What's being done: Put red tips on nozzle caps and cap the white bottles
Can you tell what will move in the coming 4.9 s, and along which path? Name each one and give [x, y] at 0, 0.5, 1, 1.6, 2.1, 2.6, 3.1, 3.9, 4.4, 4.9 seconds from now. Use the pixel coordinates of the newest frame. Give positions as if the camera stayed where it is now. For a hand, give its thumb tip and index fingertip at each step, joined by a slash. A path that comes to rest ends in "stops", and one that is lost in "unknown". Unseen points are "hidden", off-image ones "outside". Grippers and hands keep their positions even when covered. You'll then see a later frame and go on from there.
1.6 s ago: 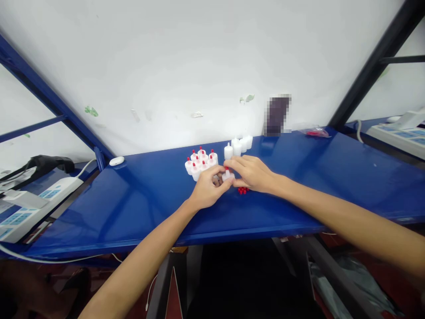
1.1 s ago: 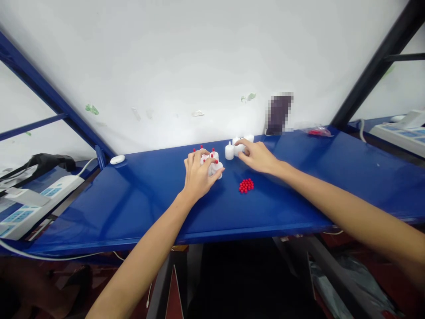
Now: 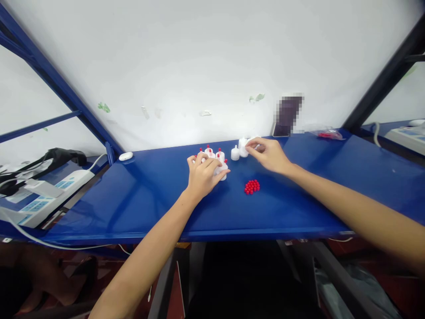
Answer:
white nozzle cap: [244, 152] [246, 153] [246, 155] [236, 178] [237, 181] [235, 178] [234, 177] [236, 174] [243, 166] [237, 174]
small red tip: hidden hidden hidden hidden [256, 181] [241, 168] [240, 166] [235, 165] [241, 160] [235, 166]
left hand: [229, 170]/[221, 167] [224, 169]/[217, 171] [224, 170]/[215, 175] [242, 183]/[239, 179] [244, 185]/[239, 187] [241, 181]/[236, 183] [240, 179]/[236, 182] [241, 172]/[238, 181] [236, 168]/[240, 172] [242, 173]/[239, 179]
right hand: [246, 149]/[246, 149] [249, 151]/[248, 152] [248, 154]/[247, 154] [242, 171]/[240, 171] [257, 183]/[255, 183] [241, 173]/[242, 170] [239, 170]/[239, 167] [239, 176]/[234, 167] [240, 167]/[240, 163] [238, 179]/[233, 168]

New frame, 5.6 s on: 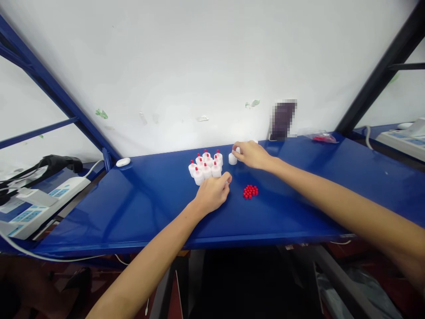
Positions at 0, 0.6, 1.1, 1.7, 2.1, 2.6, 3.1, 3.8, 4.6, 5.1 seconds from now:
white nozzle cap: [233, 155] [234, 176] [236, 184] [233, 181] [233, 181] [230, 176] [233, 178] [240, 184] [223, 171] [222, 174]
small red tip: hidden hidden hidden [242, 175] [239, 173] [234, 167] [235, 167] [237, 176] [225, 165] [223, 169]
left hand: [228, 185]/[231, 183] [238, 184]/[232, 172] [242, 188]/[240, 189] [241, 183]/[237, 186] [241, 183]/[238, 185] [238, 179]/[237, 177] [240, 181]/[239, 177] [242, 183]/[236, 194] [227, 176]/[225, 165] [227, 176]/[227, 171]
right hand: [234, 152]/[233, 151] [237, 170]/[238, 172] [246, 184]/[246, 186] [242, 176]/[242, 178] [239, 172]/[237, 173] [237, 186]/[232, 173] [237, 183]/[233, 169] [237, 185]/[238, 179] [246, 167]/[243, 167] [247, 164]/[242, 162]

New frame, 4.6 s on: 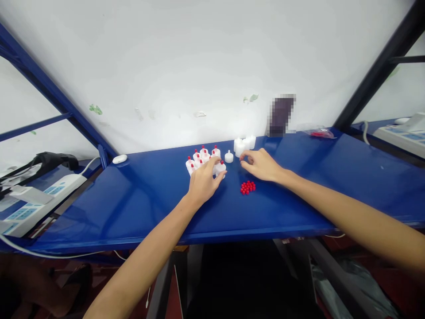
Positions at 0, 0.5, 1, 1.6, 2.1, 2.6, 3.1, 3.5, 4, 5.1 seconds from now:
white nozzle cap: [220, 167] [219, 170] [226, 183] [225, 176] [223, 174] [220, 172] [220, 172] [220, 172] hidden hidden
white nozzle cap: [229, 156] [229, 156] [229, 157] [235, 160] [246, 158] [248, 164] [246, 160] [242, 160] [240, 161] [235, 172]
small red tip: [222, 161] [220, 165] [231, 191] [226, 174] [223, 170] [219, 167] [219, 167] [219, 167] hidden hidden
small red tip: hidden hidden hidden hidden hidden hidden hidden [241, 195] [232, 171] [233, 163]
left hand: [224, 172]/[223, 161] [224, 172]/[224, 167] [223, 172]/[227, 171] [222, 175]/[228, 167] [233, 190]/[237, 188] [238, 195]/[243, 191] [241, 195]/[244, 194] [240, 196]/[242, 197] [233, 173]/[231, 172] [231, 170]/[233, 162]
right hand: [243, 163]/[241, 163] [244, 160]/[240, 158] [236, 164]/[226, 157] [240, 160]/[230, 158] [245, 155]/[244, 159] [245, 158]/[245, 165] [243, 163]/[242, 160] [244, 161]/[236, 158] [242, 163]/[231, 157] [236, 172]/[228, 159]

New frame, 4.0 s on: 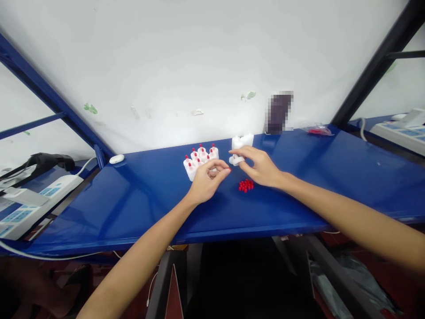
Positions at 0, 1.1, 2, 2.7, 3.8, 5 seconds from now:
white nozzle cap: [238, 159] [233, 170] [235, 169] [234, 178] [217, 166] [217, 166]
small red tip: [229, 169] [231, 161] [233, 160] [231, 169] [219, 159] [216, 161]
left hand: [231, 171]/[228, 171] [228, 168]/[231, 160] [231, 174]/[235, 162] [234, 177]/[232, 181] [218, 170]/[215, 162] [225, 178]/[225, 174]
right hand: [240, 161]/[229, 156] [234, 171]/[226, 158] [234, 172]/[229, 163] [231, 179]/[229, 172] [238, 161]/[232, 153] [237, 159]/[235, 160]

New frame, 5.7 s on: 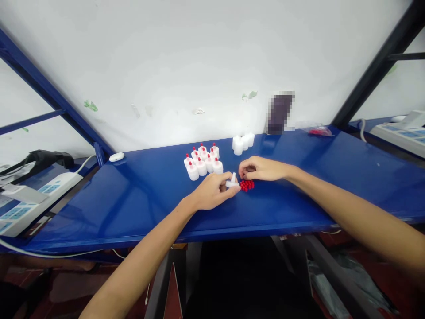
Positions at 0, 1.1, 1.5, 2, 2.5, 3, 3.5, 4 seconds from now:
white nozzle cap: [232, 183] [230, 181] [232, 180] [231, 173] [232, 173] [232, 175] [220, 183] [218, 173]
small red tip: [243, 178] [234, 164] [231, 171] [229, 164] [228, 166] [228, 167] [217, 179] [218, 168]
left hand: [240, 188]/[234, 191] [237, 186]/[231, 189] [239, 185]/[232, 187] [236, 177]/[235, 181] [234, 174]/[230, 188] [235, 176]/[232, 187] [224, 188]/[220, 187] [220, 179]/[222, 168]
right hand: [246, 177]/[243, 180] [236, 165]/[234, 168] [234, 173]/[229, 172] [231, 176]/[226, 166] [233, 175]/[228, 171] [232, 176]/[227, 172] [239, 177]/[239, 176] [246, 168]/[247, 172]

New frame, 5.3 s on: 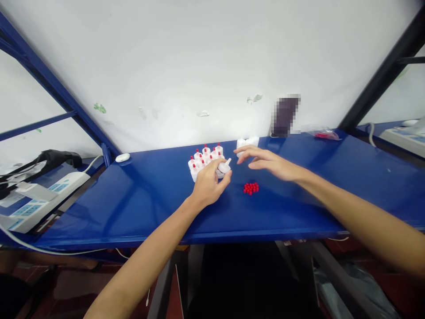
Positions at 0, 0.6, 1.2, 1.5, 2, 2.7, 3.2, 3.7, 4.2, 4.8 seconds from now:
white nozzle cap: [224, 167] [237, 188] [236, 183] [234, 177] [231, 174] [235, 177] [240, 186] [223, 168] stops
small red tip: hidden [255, 181] [242, 170] [242, 169] [235, 166] [236, 167] [240, 177] [228, 161] [227, 165] [227, 170]
left hand: [231, 174]/[228, 163] [239, 195]/[238, 189] [240, 189]/[239, 183] [239, 183]/[238, 177] [237, 177]/[237, 176] [241, 178]/[238, 182] [246, 184]/[232, 195] [232, 173]/[230, 170] [223, 171]/[221, 165] [221, 169]/[219, 168]
right hand: [249, 166]/[241, 166] [259, 186]/[254, 186] [243, 172]/[243, 172] [242, 170]/[243, 169] [239, 180]/[232, 168] [236, 180]/[237, 173] [238, 188]/[244, 183] [238, 176]/[234, 166] [244, 166]/[242, 166] [244, 167]/[241, 168]

